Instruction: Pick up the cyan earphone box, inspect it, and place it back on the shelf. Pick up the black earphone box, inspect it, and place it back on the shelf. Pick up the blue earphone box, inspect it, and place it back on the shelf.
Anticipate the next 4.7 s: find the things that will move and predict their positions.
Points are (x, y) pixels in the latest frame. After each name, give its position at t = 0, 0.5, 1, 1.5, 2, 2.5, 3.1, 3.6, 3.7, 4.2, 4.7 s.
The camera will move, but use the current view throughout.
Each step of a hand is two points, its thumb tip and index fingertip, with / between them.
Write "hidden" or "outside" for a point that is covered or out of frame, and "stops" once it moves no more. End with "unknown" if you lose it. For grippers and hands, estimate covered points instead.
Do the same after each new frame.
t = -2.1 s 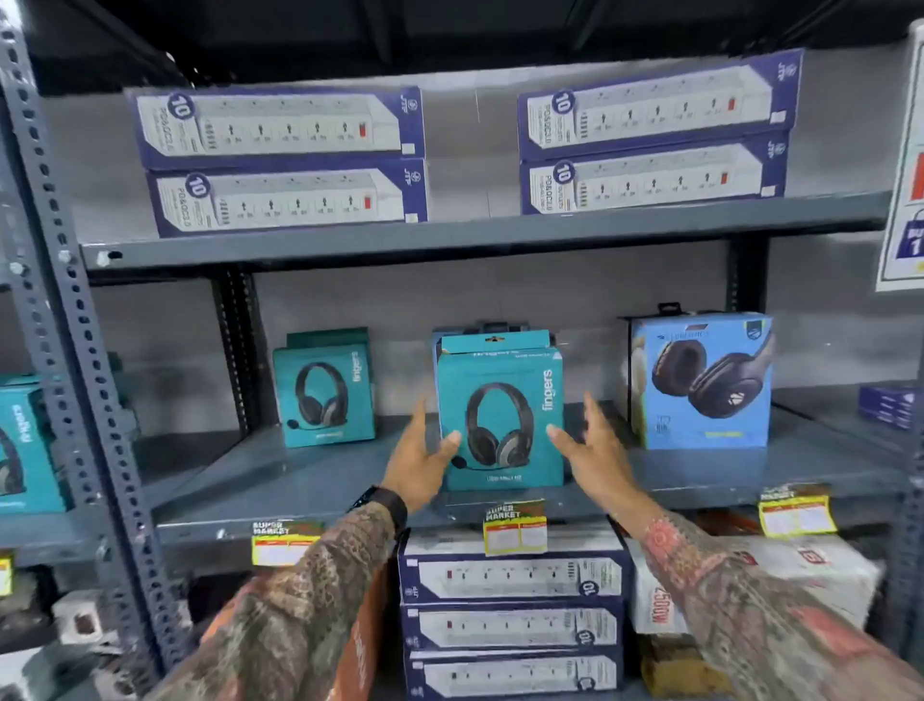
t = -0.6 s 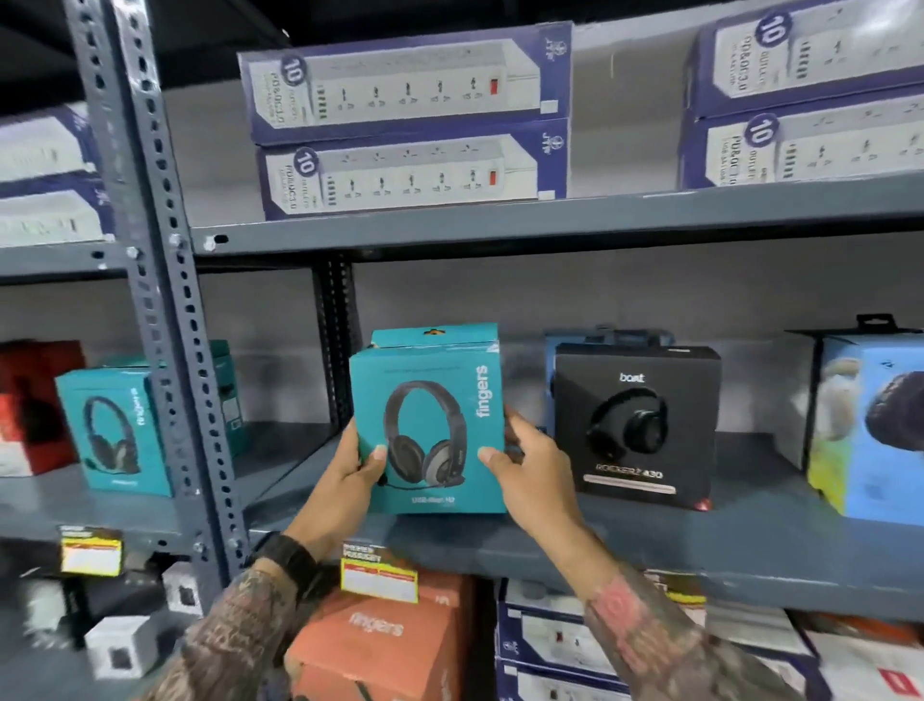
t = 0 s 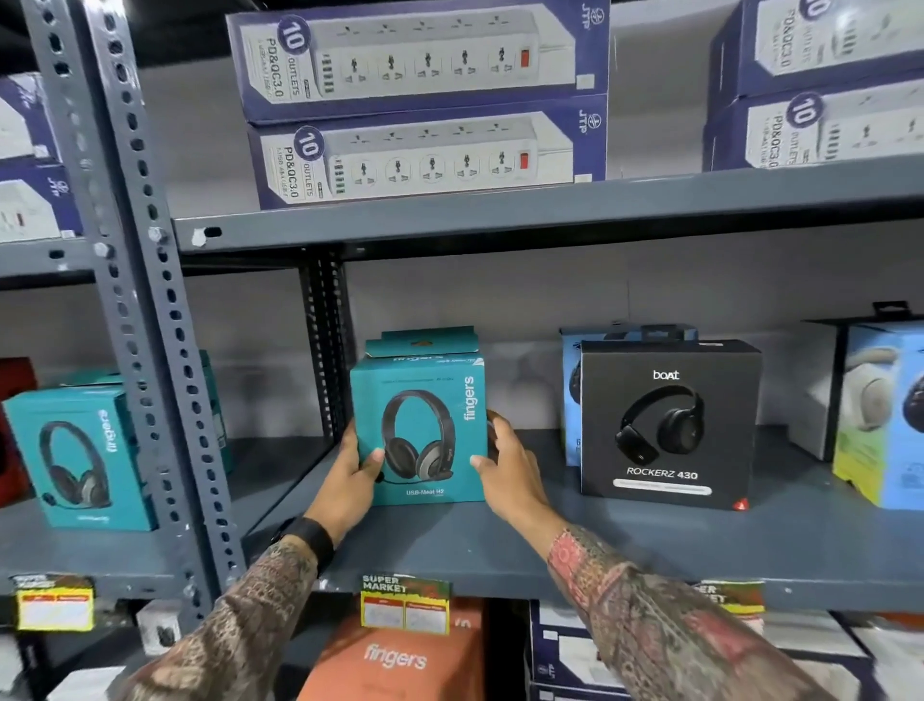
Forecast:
cyan Fingers headset box: (420, 429) (476, 430) stops
black boAt Rockerz headphone box: (667, 426) (667, 426) (661, 424) (728, 423) (705, 429) (523, 456) (498, 457) (485, 461) stops
blue Zebronics headphone box: (892, 416) (892, 416) (892, 416) (892, 416) (892, 416) (892, 416) (892, 416) (892, 416) (892, 416) (892, 416) outside
left hand: (379, 452)/(369, 414) (442, 425)/(444, 403) (608, 448)/(589, 407) (650, 439)/(616, 398) (622, 450)/(608, 402) (465, 498)/(458, 455) (442, 510)/(417, 476) (479, 503)/(460, 465) (557, 482)/(557, 444) (908, 437)/(876, 400) outside/(892, 392)
right hand: (481, 455)/(485, 412) (627, 434)/(634, 385) (728, 456)/(744, 412) (848, 452)/(851, 403) (824, 466)/(829, 403) (599, 486)/(606, 425) (577, 496)/(590, 424) (643, 486)/(651, 419) (716, 468)/(741, 404) outside outside

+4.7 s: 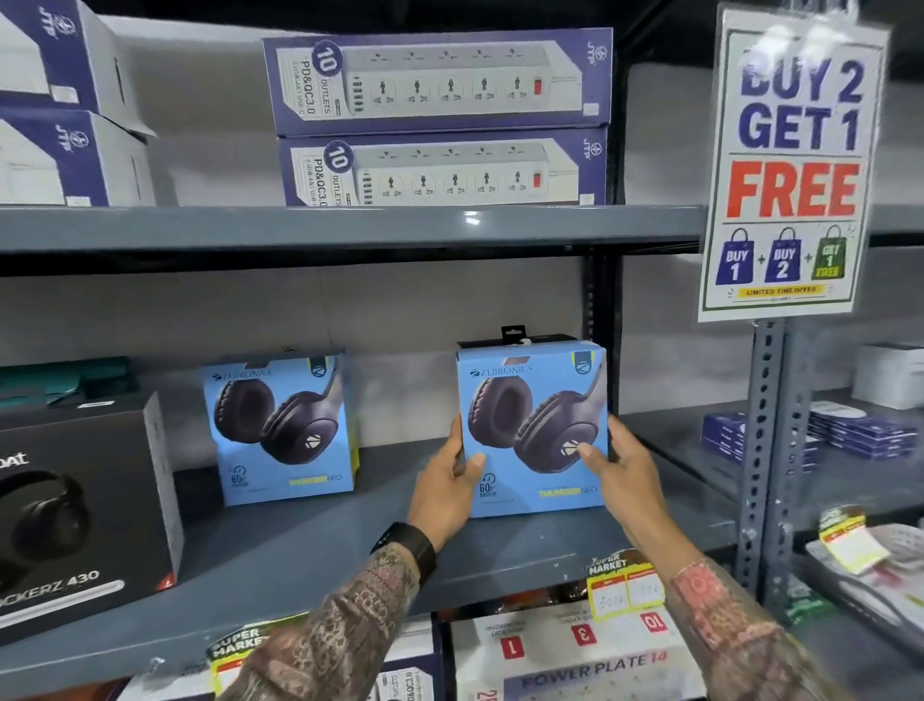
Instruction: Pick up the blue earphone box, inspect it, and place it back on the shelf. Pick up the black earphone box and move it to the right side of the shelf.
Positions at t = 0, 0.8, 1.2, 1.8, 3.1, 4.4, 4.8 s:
black boAt Rockerz headphone box: (58, 517) (58, 517) (58, 517) (58, 517) (20, 523) (546, 422) (534, 425)
blue Zebronics headphone box: (533, 429) (364, 470) (289, 459) (271, 455) stops
left hand: (483, 452)/(467, 409) (256, 500)/(262, 437) (224, 482)/(228, 467) (206, 449)/(180, 442) outside (481, 474)/(474, 415) (482, 476)/(473, 422)
right hand: (579, 448)/(586, 411) (433, 501)/(449, 438) (343, 487)/(369, 437) (323, 477)/(352, 431) (104, 539)/(144, 467) (602, 457)/(600, 413) (586, 454)/(603, 416)

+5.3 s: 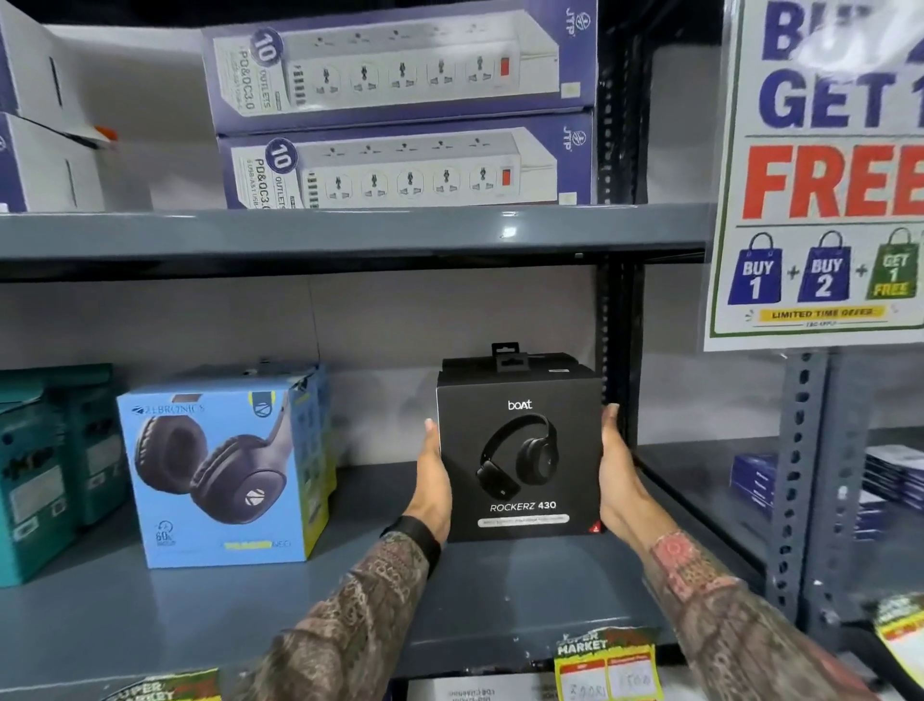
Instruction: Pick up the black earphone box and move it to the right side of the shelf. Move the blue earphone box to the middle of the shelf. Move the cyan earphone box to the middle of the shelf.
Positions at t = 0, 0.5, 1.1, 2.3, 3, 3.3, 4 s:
cyan Fingers headset box: (22, 484) (22, 484) (22, 484) (22, 484) (118, 485) (134, 485) (143, 481)
black boAt Rockerz headphone box: (520, 457) (527, 453) (315, 443) stops
left hand: (432, 419)/(483, 429) (427, 419)/(458, 433) (152, 458)/(164, 438) (68, 438)/(157, 458) outside outside outside
right hand: (620, 398)/(586, 405) (608, 404)/(585, 438) (367, 446)/(389, 421) (344, 435)/(342, 451) outside (17, 444)/(14, 461) (59, 454)/(11, 488)

